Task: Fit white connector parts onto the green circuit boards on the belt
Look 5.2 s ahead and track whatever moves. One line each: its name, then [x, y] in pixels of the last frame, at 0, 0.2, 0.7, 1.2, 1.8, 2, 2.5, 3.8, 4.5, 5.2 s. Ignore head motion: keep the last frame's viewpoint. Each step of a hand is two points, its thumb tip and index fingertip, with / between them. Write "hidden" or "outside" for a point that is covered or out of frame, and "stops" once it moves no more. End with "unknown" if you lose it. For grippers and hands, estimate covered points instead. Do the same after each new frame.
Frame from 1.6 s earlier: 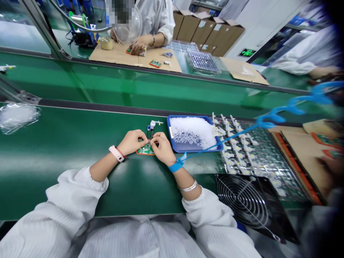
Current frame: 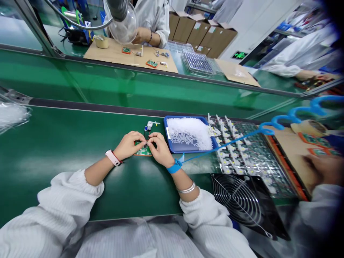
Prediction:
green circuit board in orange frame: [145, 150] [145, 151] [146, 149] [140, 83] [117, 93] stops
left hand: [146, 143]/[146, 144] [145, 142]/[145, 145] [146, 154]/[147, 139] [141, 92]/[132, 83] [133, 106]/[134, 99] [152, 133]/[155, 126] [152, 146]/[152, 140] [154, 147]/[155, 145] [152, 144]/[154, 145] [152, 145]/[149, 148]
right hand: [149, 143]/[149, 145] [148, 143]/[148, 146] [150, 140]/[149, 143] [163, 136]/[155, 136] [158, 136]/[151, 139] [157, 136]/[152, 139] [154, 138]/[151, 143] [159, 140]/[153, 146] [157, 142]/[153, 143] [154, 143]/[151, 142]

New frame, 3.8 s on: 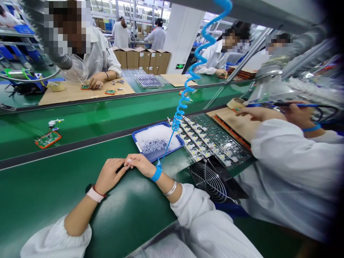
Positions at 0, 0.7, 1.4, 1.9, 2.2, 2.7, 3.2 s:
left hand: [128, 167]/[130, 165] [125, 165]/[129, 165] [126, 166]/[125, 170] [126, 165]/[126, 168] [125, 166]/[126, 167] [125, 166]/[125, 169] [124, 161]/[121, 153]

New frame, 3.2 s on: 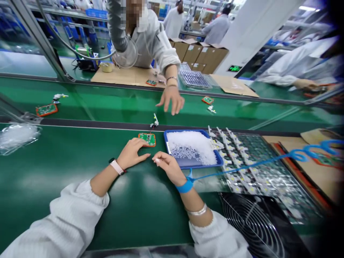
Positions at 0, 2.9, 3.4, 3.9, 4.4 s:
green circuit board in orange frame: [147, 140] [147, 140] [147, 140] [147, 140] [156, 149]
right hand: [155, 158]/[154, 161] [200, 156]/[198, 160] [199, 155]/[198, 160] [200, 156]/[198, 160] [191, 151]/[190, 154]

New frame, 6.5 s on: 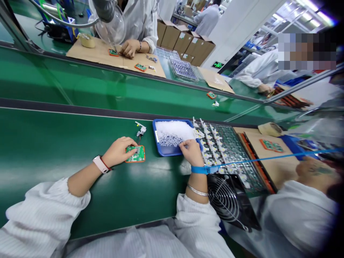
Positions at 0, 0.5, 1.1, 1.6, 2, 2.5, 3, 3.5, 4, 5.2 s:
green circuit board in orange frame: [135, 154] [136, 155] [129, 157] [134, 157] [141, 127] [110, 92] [44, 67] stops
green circuit board in orange frame: [113, 52] [113, 52] [113, 52] [113, 52] [113, 52] [113, 52] [113, 52] [113, 52] [113, 52] [130, 124]
left hand: [137, 149]/[138, 148] [138, 147]/[139, 148] [137, 148]/[138, 151] [135, 149]/[134, 146] [134, 128]/[133, 120] [113, 101]/[111, 87] [141, 142]/[146, 135] [140, 147]/[143, 139] [141, 148]/[144, 142] [135, 130]/[134, 124]
right hand: [180, 145]/[180, 148] [156, 144]/[154, 147] [140, 148]/[139, 151] [140, 147]/[139, 151] [155, 140]/[149, 140] [149, 140]/[145, 143] [142, 142]/[141, 146] unknown

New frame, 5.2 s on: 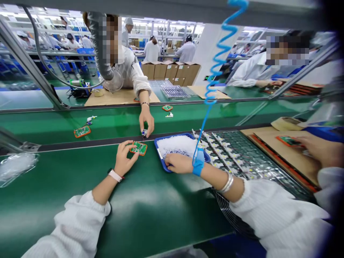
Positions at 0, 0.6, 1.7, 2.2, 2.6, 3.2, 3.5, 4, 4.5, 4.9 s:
green circuit board in orange frame: [139, 148] [143, 152] [142, 167] [144, 166] [145, 165] [145, 168] [143, 170] stops
left hand: [139, 152]/[137, 147] [144, 158]/[143, 147] [140, 175]/[141, 162] [141, 175]/[141, 162] [140, 176]/[140, 162] [135, 160]/[138, 161] [138, 161]/[140, 163] stops

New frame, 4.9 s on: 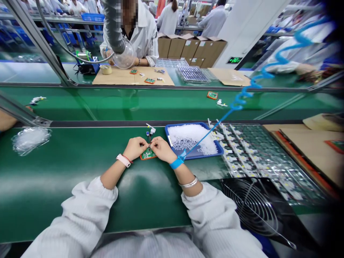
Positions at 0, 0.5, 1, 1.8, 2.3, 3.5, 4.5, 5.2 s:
green circuit board in orange frame: [148, 153] [152, 154] [151, 150] [141, 154] [143, 155] [126, 109] [96, 102] [96, 102]
left hand: [147, 145]/[148, 148] [149, 147]/[150, 146] [150, 148]/[150, 147] [151, 145]/[152, 148] [149, 147]/[149, 149] [131, 114]/[127, 105] [152, 153]/[153, 152] [154, 156]/[154, 155]
right hand: [151, 146]/[152, 150] [166, 141]/[165, 144] [200, 145]/[199, 148] [152, 146]/[151, 149] [153, 147]/[153, 150] [161, 139]/[156, 140] [150, 151]/[150, 154] [150, 153]/[151, 154]

